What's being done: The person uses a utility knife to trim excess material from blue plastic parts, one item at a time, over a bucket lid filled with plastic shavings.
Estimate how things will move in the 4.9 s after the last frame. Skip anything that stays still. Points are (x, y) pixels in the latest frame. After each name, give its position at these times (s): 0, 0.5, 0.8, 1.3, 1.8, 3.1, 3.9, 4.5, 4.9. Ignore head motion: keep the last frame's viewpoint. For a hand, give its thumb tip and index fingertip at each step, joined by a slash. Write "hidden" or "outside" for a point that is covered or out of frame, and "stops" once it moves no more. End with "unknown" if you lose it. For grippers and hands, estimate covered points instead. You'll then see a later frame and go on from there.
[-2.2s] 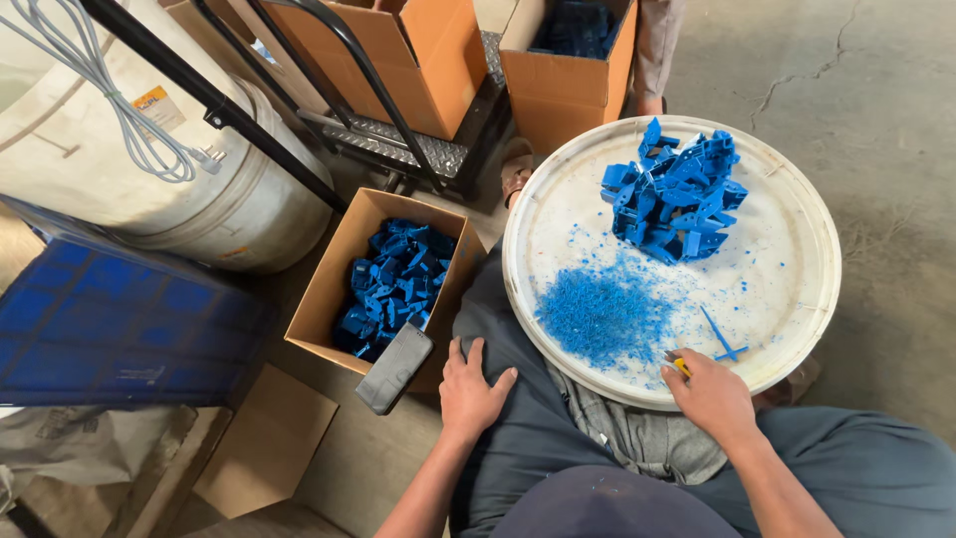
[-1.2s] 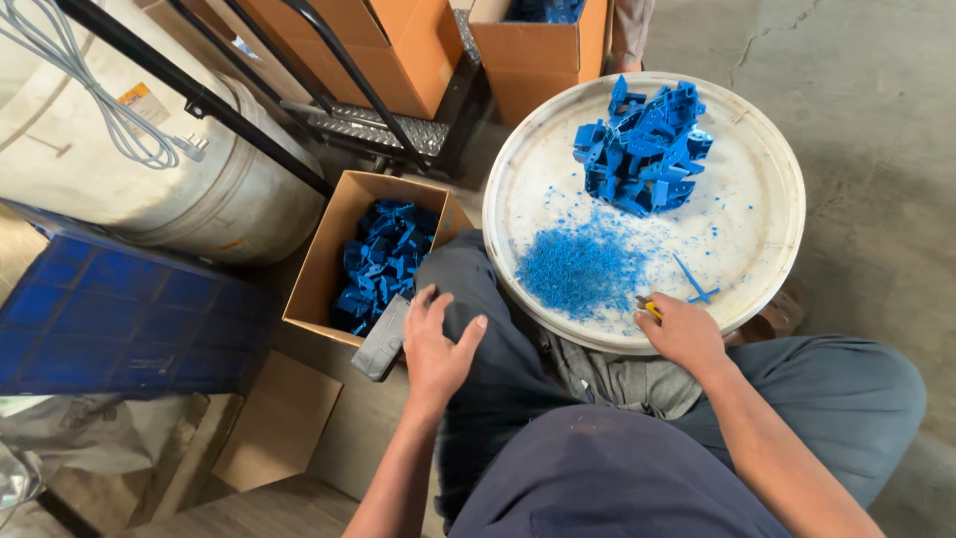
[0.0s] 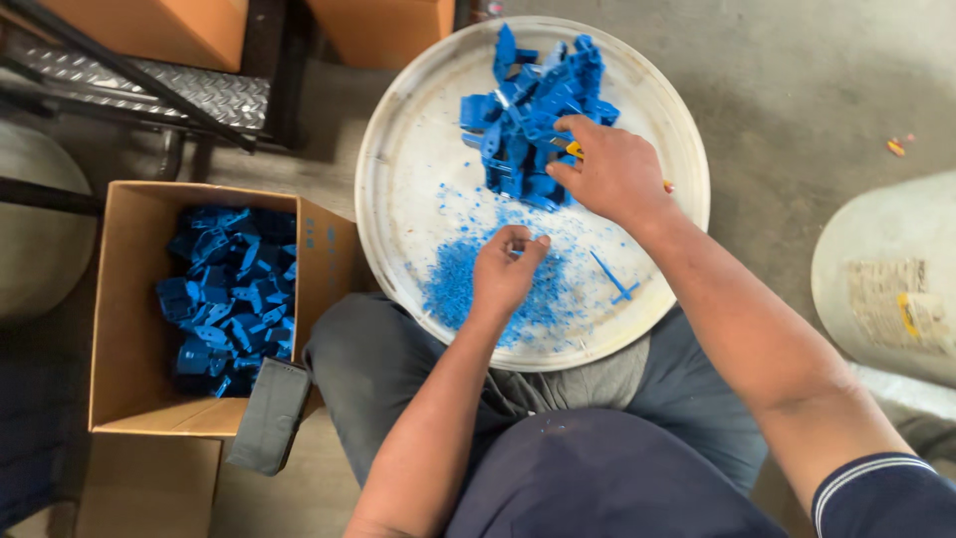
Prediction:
yellow utility knife: (577, 151) (635, 172) (646, 289) (677, 301) (695, 311) (674, 311) (649, 310) (647, 312) (643, 315)
blue plastic part: hidden hidden (625, 261) (619, 293) (634, 309) (620, 295) (616, 315) stops
left hand: (545, 240)/(534, 242) (599, 255)/(580, 250) (589, 238)/(589, 244) (625, 291)/(625, 272) (638, 304)/(642, 287) (618, 285)/(629, 272) (633, 267)/(630, 271) (635, 273)/(631, 272) (636, 274)/(632, 272)
right hand: (554, 171)/(563, 131) (613, 181)/(626, 164) (638, 294)/(634, 279) (683, 307)/(675, 282) (672, 308)/(676, 293) (672, 311)/(666, 300) (604, 349)/(642, 307) stops

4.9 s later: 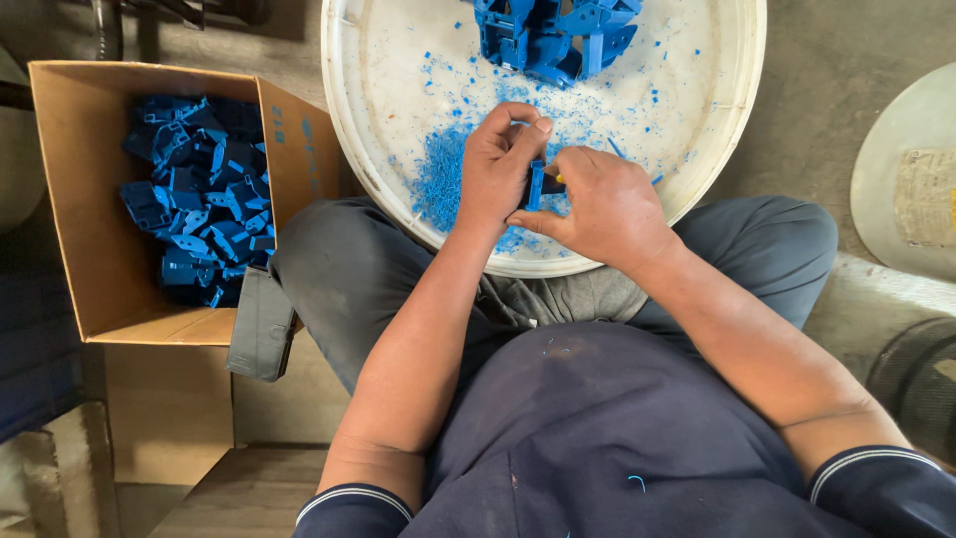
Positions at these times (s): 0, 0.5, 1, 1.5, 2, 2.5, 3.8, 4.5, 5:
yellow utility knife: (560, 178) (557, 184) (561, 177) (557, 190) (558, 193) (556, 203) (592, 148) (585, 146) (582, 152)
blue plastic part: (533, 185) (534, 186) (533, 184) (537, 183) (537, 181) (538, 182) (544, 160) stops
left hand: (547, 125)/(542, 124) (548, 127)/(543, 123) (549, 124)/(544, 121) (553, 126)/(549, 124) (551, 124)/(545, 121) (553, 123)/(545, 120) (530, 118)/(542, 129) (536, 105)/(544, 131) (538, 108)/(542, 141)
right hand: (516, 225)/(559, 177) (516, 222)/(559, 189) (516, 222)/(561, 179) (514, 219)/(563, 191) (514, 219)/(565, 197) (514, 220)/(564, 209) (535, 209)/(582, 150) (527, 211)/(583, 149) (524, 207)/(581, 156)

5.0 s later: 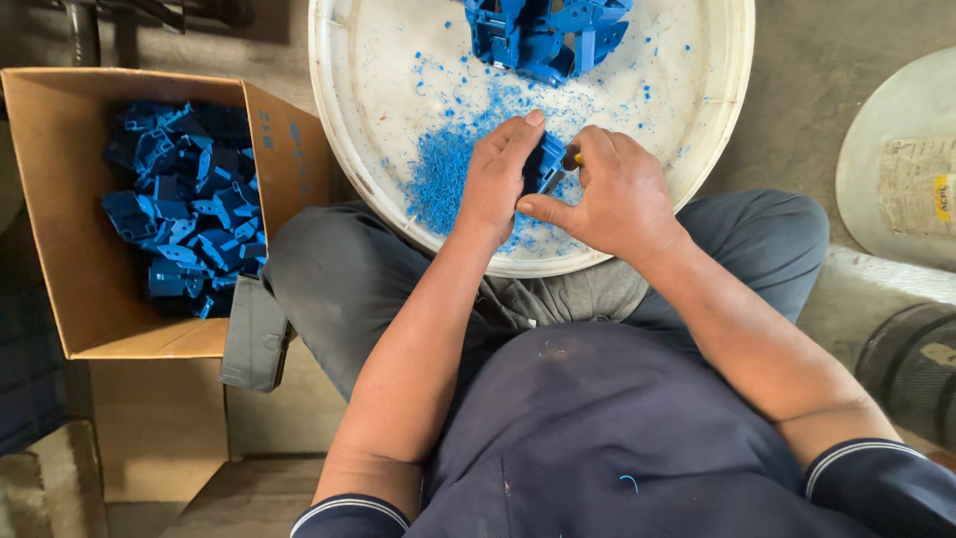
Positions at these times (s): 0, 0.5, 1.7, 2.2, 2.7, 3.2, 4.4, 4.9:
yellow utility knife: (578, 158) (573, 163) (572, 184) (585, 159) (578, 160) (574, 171) stops
blue plastic part: (545, 163) (546, 164) (550, 156) (538, 131) (548, 133) (547, 135) (542, 163) (541, 171)
left hand: (535, 116)/(539, 148) (537, 117)/(538, 153) (539, 121)/(529, 156) (530, 126)/(524, 131) (544, 151)/(532, 148) (541, 153)/(530, 147) (537, 117)/(540, 140) (541, 122)/(540, 149)
right hand: (523, 213)/(577, 162) (519, 213)/(578, 175) (539, 185)/(575, 195) (540, 184)/(573, 161) (535, 179)/(577, 167) (536, 179)/(576, 177) (530, 211)/(573, 170) (523, 238)/(571, 172)

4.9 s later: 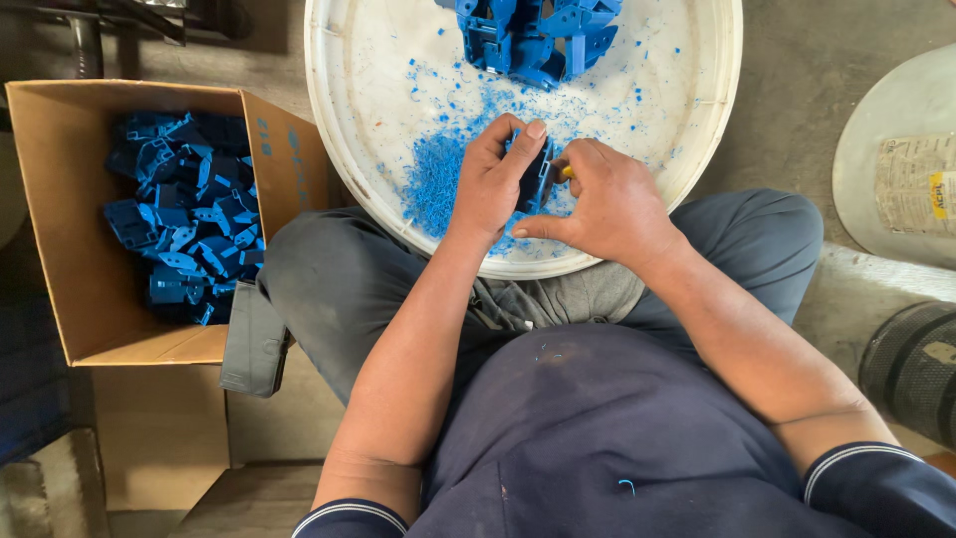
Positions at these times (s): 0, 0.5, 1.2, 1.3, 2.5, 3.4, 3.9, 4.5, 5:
yellow utility knife: (566, 172) (564, 179) (554, 196) (553, 198) (555, 188) (559, 172) (556, 175) (555, 191) (565, 174)
blue plastic part: (536, 173) (537, 172) (533, 166) (532, 163) (532, 165) (522, 156) (523, 156) (529, 160) (530, 151)
left hand: (536, 126)/(535, 152) (538, 127)/(533, 153) (532, 118)/(532, 142) (529, 118)/(529, 141) (531, 116)/(532, 141) (497, 107)/(503, 129) (499, 108)/(504, 132) (509, 110)/(511, 140) (507, 106)/(503, 125)
right hand: (519, 241)/(567, 175) (521, 224)/(565, 182) (517, 217)/(560, 198) (516, 216)/(556, 198) (515, 213)/(558, 188) (516, 203)/(553, 174) (517, 201)/(552, 172) (516, 207)/(566, 203) (522, 193)/(560, 183)

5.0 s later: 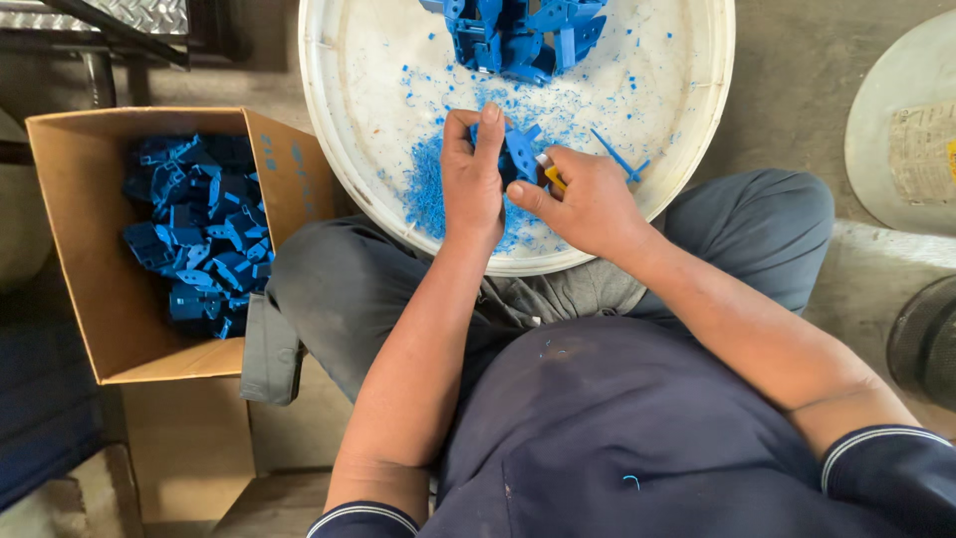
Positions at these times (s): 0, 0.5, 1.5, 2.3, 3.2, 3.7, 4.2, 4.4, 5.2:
yellow utility knife: (554, 175) (553, 180) (543, 151) (579, 165) (557, 191) (576, 161) (567, 164) (563, 168) (561, 177)
blue plastic part: (518, 154) (521, 151) (520, 171) (522, 155) (524, 159) (527, 157) (534, 173) (530, 179) (532, 186)
left hand: (491, 112)/(491, 130) (497, 117)/(494, 133) (502, 118)/(505, 139) (486, 115)/(504, 126) (489, 118)/(508, 141) (517, 119)/(500, 127) (521, 127)/(512, 126) (521, 134)/(513, 130) (523, 147)/(516, 147)
right hand: (512, 196)/(551, 184) (515, 185)/(559, 195) (536, 144)/(555, 144) (530, 191)/(559, 160) (523, 204)/(566, 203) (540, 175)/(558, 166) (528, 211)/(556, 162) (522, 233)/(555, 167) (519, 235)/(560, 185)

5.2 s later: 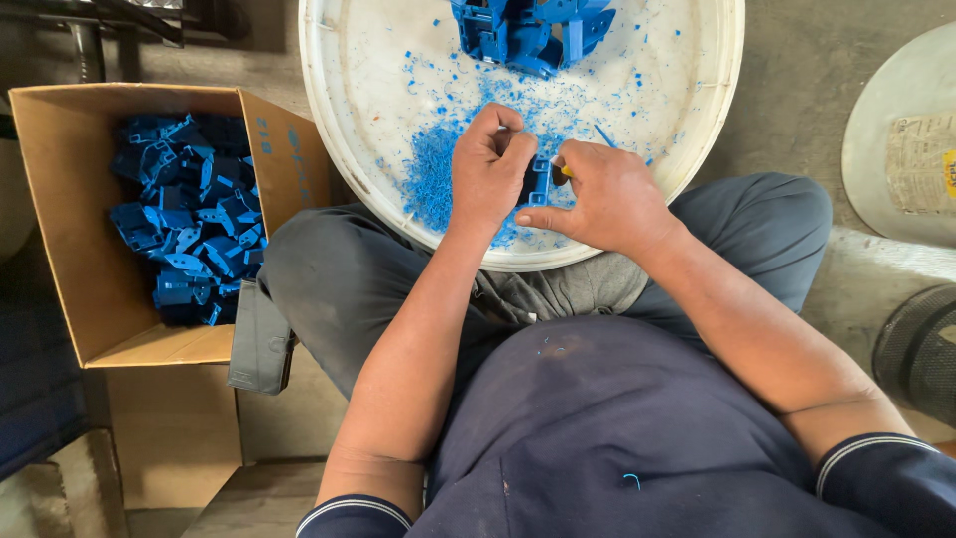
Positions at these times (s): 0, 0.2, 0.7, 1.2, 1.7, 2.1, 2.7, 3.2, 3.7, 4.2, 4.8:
yellow utility knife: (566, 170) (564, 181) (556, 199) (591, 152) (578, 152) (576, 161) (572, 164) (575, 160) (563, 157) (559, 163) (615, 221)
blue plastic part: (536, 179) (536, 179) (534, 176) (537, 156) (538, 164) (542, 169) (543, 166) (529, 156) (538, 156) (536, 155) (582, 220)
left hand: (528, 138)/(521, 138) (526, 137)/(519, 137) (524, 137)/(517, 139) (517, 110)/(529, 119) (522, 117)/(534, 143) (531, 119)/(538, 148) (536, 121)/(537, 153) (502, 116)/(506, 145) (514, 120)/(521, 147) (509, 118)/(516, 149) (564, 182)/(562, 206)
right hand: (521, 229)/(565, 178) (520, 223)/(570, 190) (517, 217)/(571, 208) (560, 157)/(570, 159) (530, 196)/(570, 155) (528, 193)/(573, 168) (525, 192)/(571, 170) (533, 186)/(566, 166) (528, 188)/(564, 157) (525, 188)/(559, 159) (580, 233)/(606, 211)

